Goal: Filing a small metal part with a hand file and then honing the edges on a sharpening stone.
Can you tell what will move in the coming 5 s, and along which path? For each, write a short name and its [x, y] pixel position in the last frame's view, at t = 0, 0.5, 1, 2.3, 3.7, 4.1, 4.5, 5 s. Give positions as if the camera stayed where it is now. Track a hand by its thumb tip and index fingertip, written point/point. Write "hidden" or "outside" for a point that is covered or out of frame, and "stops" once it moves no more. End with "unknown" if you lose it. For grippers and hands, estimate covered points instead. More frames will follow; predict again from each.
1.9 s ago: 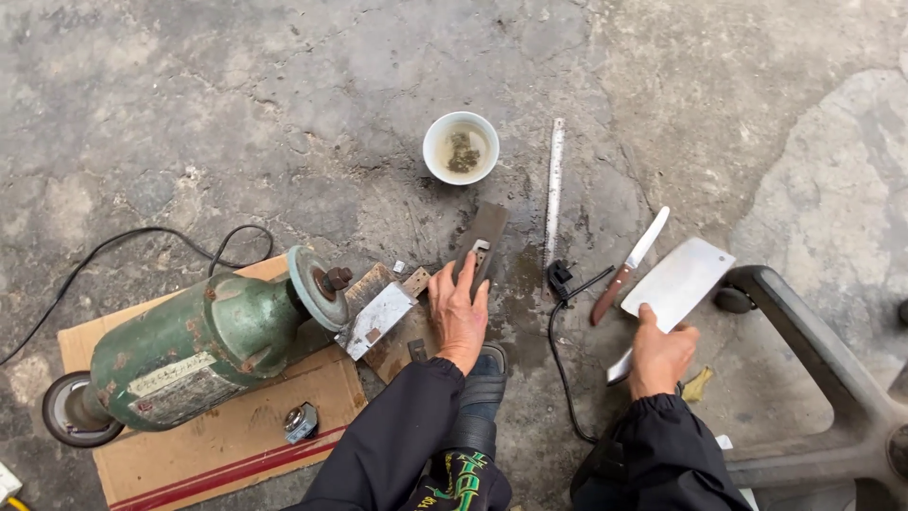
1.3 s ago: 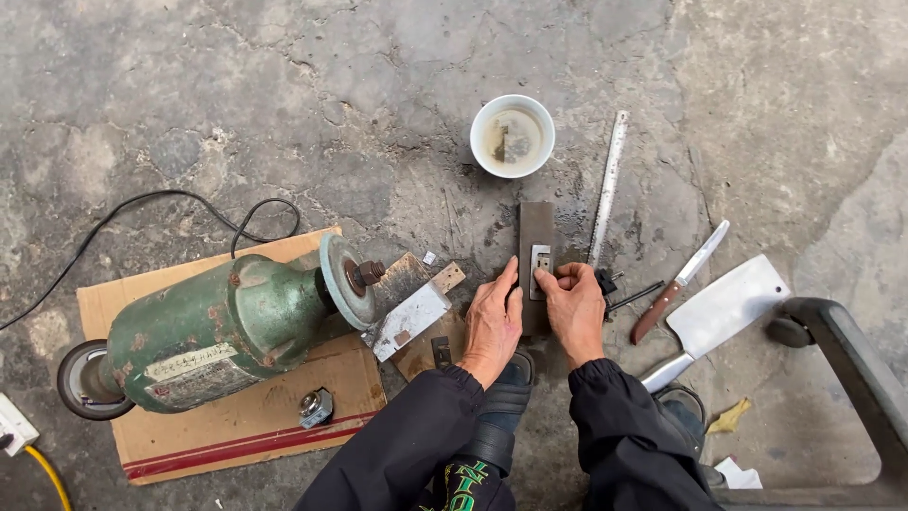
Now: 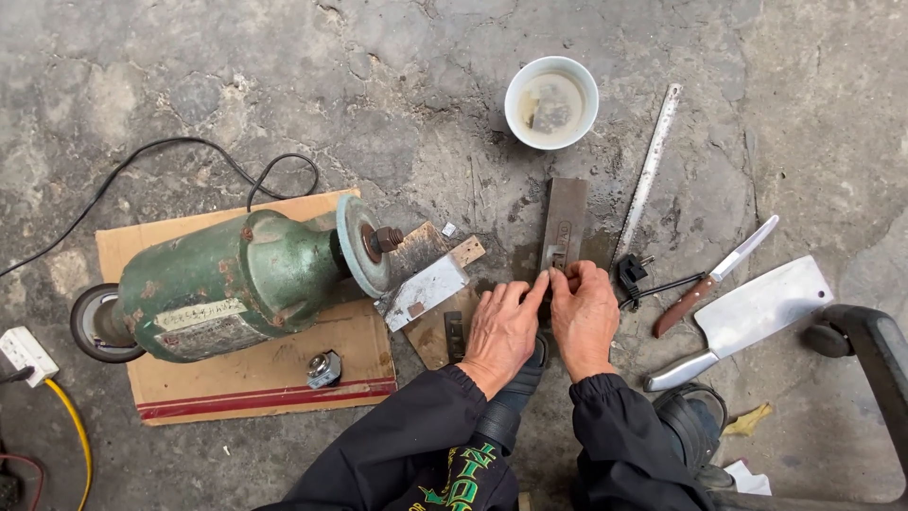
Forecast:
rectangular sharpening stone: [562, 244] [552, 248] [552, 232] [539, 224] [556, 224] [556, 185] [567, 191] [571, 197]
small slotted metal blade: [558, 270] [561, 281] [561, 266] [558, 276] [573, 232] [573, 216] [573, 216] [569, 262]
left hand: [532, 303]/[545, 269] [545, 322]/[536, 268] [540, 314]/[533, 274] [540, 312]/[528, 259] [543, 302]/[543, 266] [555, 280]/[552, 231] [558, 278]/[560, 234] [560, 323]/[557, 270]
right hand: [555, 273]/[564, 279] [557, 268]/[569, 275] [559, 262]/[568, 269] [553, 274]/[570, 285] [572, 232]/[582, 241] [573, 218]/[585, 223] [570, 221]/[580, 230] [568, 260]/[578, 274]

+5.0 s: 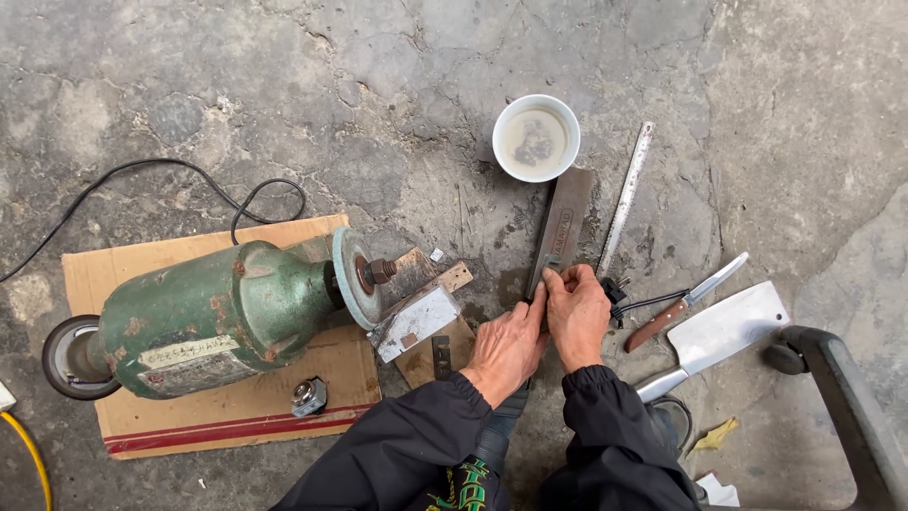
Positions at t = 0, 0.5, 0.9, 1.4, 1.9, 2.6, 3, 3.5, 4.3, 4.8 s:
rectangular sharpening stone: [562, 234] [562, 234] [562, 234] [562, 234] [562, 234] [562, 234] [567, 231] [561, 229] [540, 209] [540, 209]
small slotted metal blade: [550, 275] [552, 246] [560, 231] [556, 212] [548, 278] [557, 237] [584, 284] [605, 281] [536, 125] [515, 120]
left hand: [542, 335]/[540, 284] [539, 304]/[539, 257] [546, 292]/[544, 249] [548, 269]/[543, 265] [530, 335]/[533, 297] [539, 299]/[540, 249] [550, 287]/[526, 247] [561, 289]/[531, 246] [545, 259]/[537, 207] [507, 144]/[507, 117]
right hand: [550, 274]/[559, 287] [547, 246]/[559, 259] [553, 237]/[566, 250] [552, 214]/[567, 227] [541, 280]/[553, 295] [550, 241]/[563, 256] [585, 276]/[591, 292] [611, 270]/[614, 288] [543, 125]/[548, 133] [532, 125]/[527, 121]

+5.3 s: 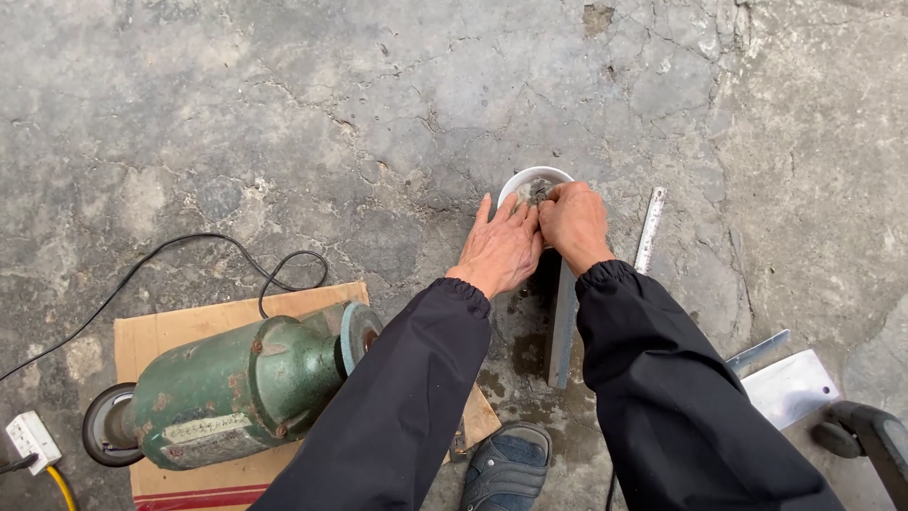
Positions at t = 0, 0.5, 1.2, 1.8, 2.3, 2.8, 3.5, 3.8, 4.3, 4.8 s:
rectangular sharpening stone: [563, 321] [563, 321] [570, 337] [579, 448] stops
small slotted metal blade: [541, 197] [573, 319] [574, 341] [574, 334] [571, 369] [585, 280] [583, 271] [572, 364] [584, 279] [572, 374]
left hand: [538, 235]/[535, 210] [547, 318]/[558, 282] [563, 351]/[547, 343] [571, 387]/[565, 348] [573, 423]/[563, 380] [582, 346]/[571, 306] [590, 332]/[573, 291] [578, 421]/[563, 376] [595, 344]/[574, 301] [576, 436]/[566, 386]
right hand: [551, 206]/[548, 205] [580, 331]/[579, 328] [582, 338]/[584, 351] [573, 336]/[583, 353] [570, 363]/[580, 379] [582, 292]/[591, 305] [586, 275]/[597, 289] [569, 353]/[583, 365] [581, 283]/[593, 297] [574, 366]/[584, 380]

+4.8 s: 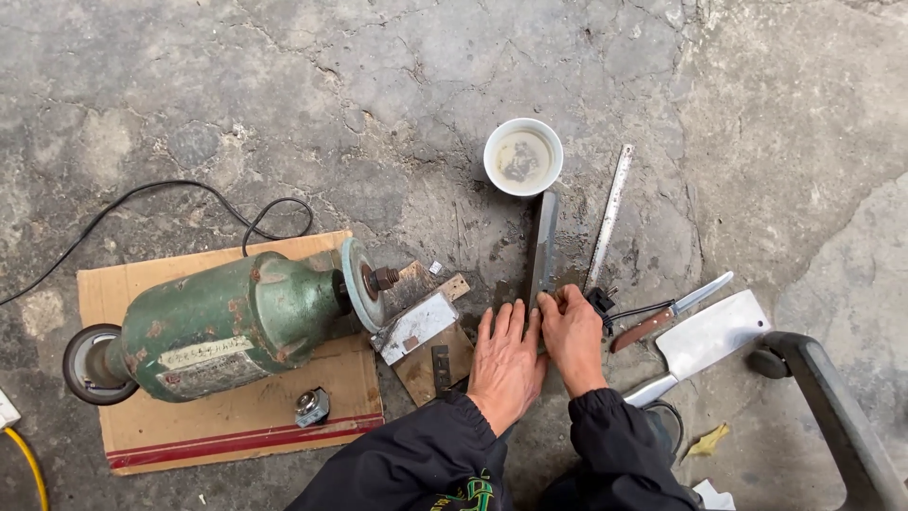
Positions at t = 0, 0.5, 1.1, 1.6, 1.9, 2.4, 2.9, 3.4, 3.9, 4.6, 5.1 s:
small slotted metal blade: [541, 299] [558, 211] [555, 211] [542, 291] [554, 211] [546, 280] [547, 277] [557, 204] [548, 244] [545, 274] [543, 284]
left hand: [544, 351]/[535, 309] [563, 273]/[545, 232] [569, 275]/[547, 231] [549, 353]/[532, 304] [566, 276]/[545, 232] [555, 348]/[536, 295] [561, 347]/[538, 293] [573, 284]/[545, 226] [562, 322]/[539, 264] [558, 340]/[536, 284] [555, 358]/[531, 297]
right hand: [542, 292]/[551, 306] [556, 215]/[565, 229] [556, 215]/[565, 227] [540, 288]/[551, 299] [552, 216]/[563, 228] [541, 276]/[553, 288] [544, 272]/[554, 287] [554, 211]/[564, 224] [545, 246]/[556, 261] [543, 270]/[554, 282] [541, 279]/[550, 294]

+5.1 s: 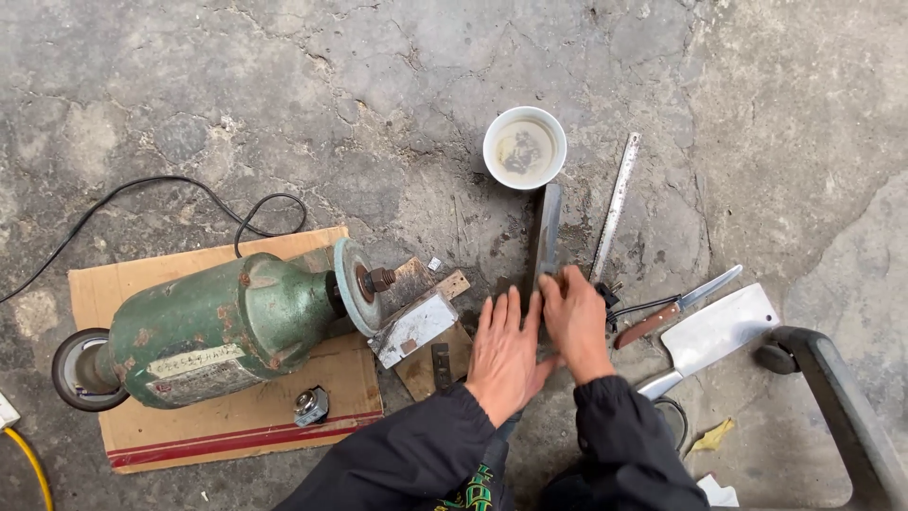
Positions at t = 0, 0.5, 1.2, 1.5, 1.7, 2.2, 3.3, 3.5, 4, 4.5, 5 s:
rectangular sharpening stone: [543, 246] [543, 246] [543, 246] [543, 246] [543, 246] [543, 246] [515, 252] stops
small slotted metal blade: [546, 277] [558, 196] [558, 195] [597, 198] [654, 147] [749, 55] [538, 232] [532, 253] [534, 245] [534, 251] [534, 217]
left hand: [559, 354]/[534, 291] [576, 282]/[544, 222] [575, 278]/[545, 218] [567, 287]/[548, 212] [570, 232]/[551, 130] [506, 275]/[482, 123] [517, 312]/[490, 278] [526, 319]/[493, 273] [541, 312]/[526, 261] [546, 326]/[521, 270] [548, 288]/[522, 234]
right hand: [544, 271]/[553, 286] [554, 204]/[564, 217] [557, 203]/[567, 215] [596, 183]/[607, 194] [659, 121]/[674, 136] outside [537, 220]/[542, 235] [528, 240]/[537, 252] [535, 244]/[544, 257] [531, 251]/[540, 264] [535, 211]/[542, 230]

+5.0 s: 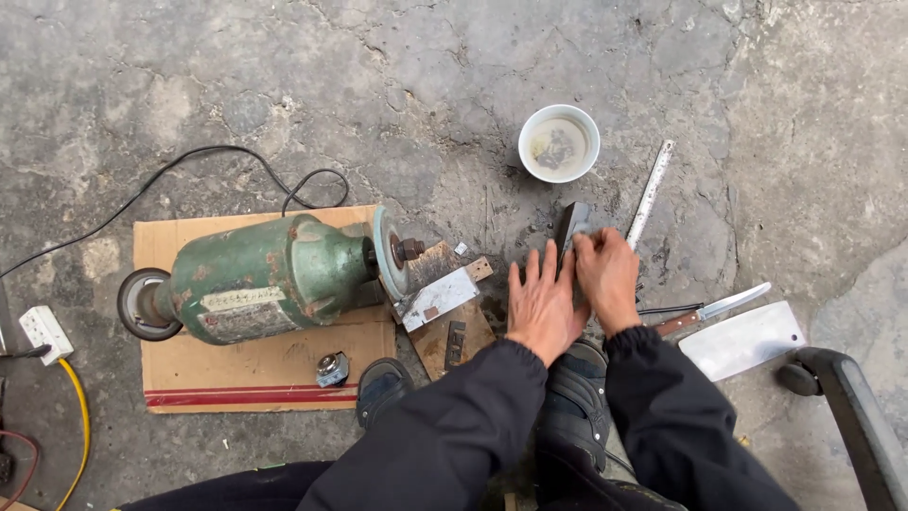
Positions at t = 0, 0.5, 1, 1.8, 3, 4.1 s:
small slotted metal blade: [579, 238] [565, 299] [564, 283] [559, 300] [556, 299] [544, 306]
left hand: [586, 306]/[565, 254] [574, 365]/[556, 310] [569, 347]/[552, 295] [571, 365]/[549, 308] [567, 376]/[543, 313] [570, 379]/[538, 319]
right hand: [580, 233]/[585, 251] [561, 292]/[576, 309] [560, 276]/[572, 291] [559, 289]/[571, 308] [552, 295]/[563, 313] [544, 303]/[555, 319]

